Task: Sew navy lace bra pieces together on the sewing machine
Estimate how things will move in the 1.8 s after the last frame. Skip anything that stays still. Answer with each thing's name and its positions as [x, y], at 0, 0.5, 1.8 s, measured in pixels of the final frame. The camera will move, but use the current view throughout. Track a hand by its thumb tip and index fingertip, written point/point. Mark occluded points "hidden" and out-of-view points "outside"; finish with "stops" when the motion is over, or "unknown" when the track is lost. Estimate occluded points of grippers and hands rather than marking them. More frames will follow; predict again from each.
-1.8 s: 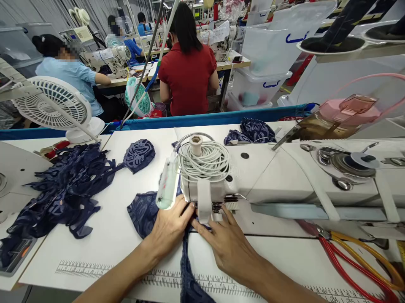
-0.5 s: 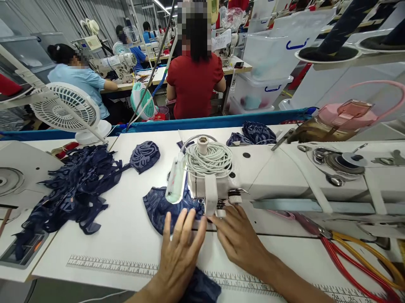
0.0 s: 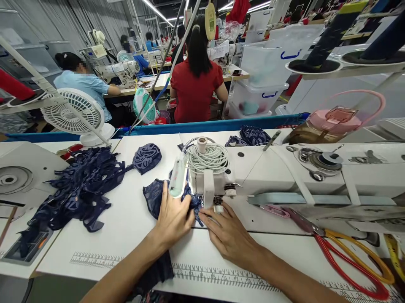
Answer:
navy lace bra piece: [168, 219] [178, 220] [178, 219]
left hand: [192, 209]/[193, 202] [189, 215]/[199, 210] [190, 210]/[200, 205]

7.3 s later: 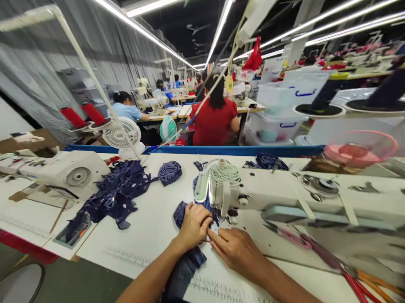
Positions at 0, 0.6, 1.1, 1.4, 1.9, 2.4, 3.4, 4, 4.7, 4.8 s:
navy lace bra piece: [193, 227] [193, 212] [192, 221] [195, 232] [194, 231] [194, 230] [193, 240] [193, 239] [192, 231] [192, 230]

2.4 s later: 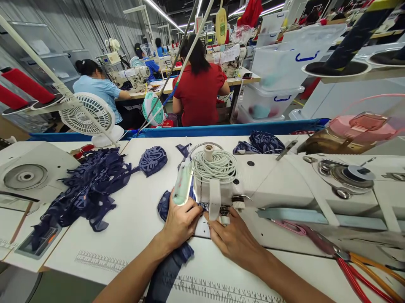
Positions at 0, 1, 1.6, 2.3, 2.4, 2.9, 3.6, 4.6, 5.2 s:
navy lace bra piece: [177, 226] [177, 236] [177, 235] [175, 226] [175, 225] [175, 225] [161, 212] [156, 236] [164, 232]
left hand: [197, 211]/[202, 214] [199, 208]/[200, 211] [200, 211]/[202, 213] [191, 215]/[202, 215] [191, 211]/[201, 212] [187, 206]/[201, 206] [165, 192]/[168, 196] [160, 226]/[164, 227] [168, 250]/[157, 265]
right hand: [214, 224]/[203, 214] [213, 225]/[203, 215] [213, 226]/[203, 217] [214, 220]/[205, 213] [215, 220]/[209, 217] [232, 214]/[222, 216] [221, 223]/[213, 225] [178, 237]/[185, 214] [184, 239]/[182, 233]

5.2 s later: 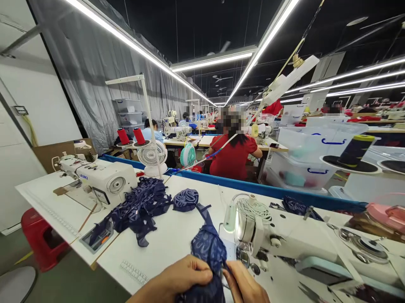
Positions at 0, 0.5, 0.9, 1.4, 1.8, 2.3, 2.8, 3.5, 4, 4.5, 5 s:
navy lace bra piece: [208, 257] [207, 278] [212, 277] [217, 279] [218, 258] [217, 289] [218, 287] [217, 286] [218, 289] [222, 294] [213, 299]
left hand: [216, 269]/[203, 283] [211, 261]/[213, 273] [215, 263]/[220, 273] [212, 269]/[215, 274] [215, 268]/[220, 267] [207, 265]/[213, 273] [211, 262]/[215, 270] [215, 264]/[217, 269] [215, 263]/[217, 268] [215, 265]/[218, 269] outside
right hand: [225, 270]/[221, 267] [227, 266]/[221, 259] [226, 270]/[220, 264] [223, 267]/[221, 271] [224, 269]/[222, 277] [224, 268]/[222, 263] [223, 271]/[219, 273] [226, 274]/[221, 275] [229, 278]/[224, 272] [233, 283]/[234, 292] outside

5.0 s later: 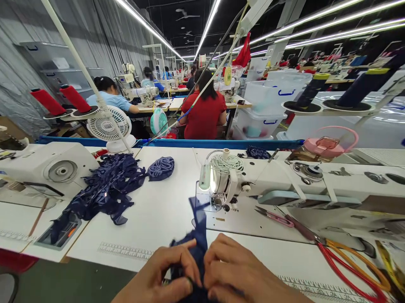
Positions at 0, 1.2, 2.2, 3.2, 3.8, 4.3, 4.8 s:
navy lace bra piece: [195, 252] [176, 199] [185, 190] hidden hidden [183, 192] [185, 190]
left hand: [194, 277]/[194, 281] [193, 225]/[204, 228] [210, 212]/[217, 212] unknown
right hand: [210, 284]/[212, 293] [218, 218]/[208, 212] [231, 214]/[226, 220] unknown

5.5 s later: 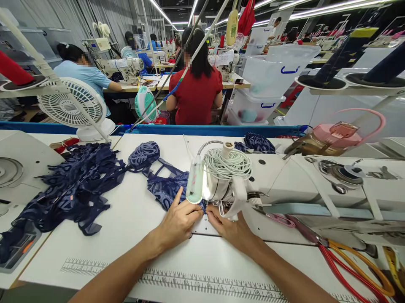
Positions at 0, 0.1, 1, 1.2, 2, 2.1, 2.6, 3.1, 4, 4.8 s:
navy lace bra piece: [172, 187] [172, 187] [170, 188] [170, 188] [169, 186] [169, 186] [168, 186] [166, 184] [150, 199] [211, 296]
left hand: [191, 216]/[205, 215] [191, 217]/[206, 215] [190, 216]/[205, 214] [190, 215]/[205, 213] [197, 212]/[205, 212] [197, 211]/[205, 212] [195, 210]/[205, 211] [188, 206]/[202, 205] [168, 198]/[171, 202] [224, 272]/[219, 271]

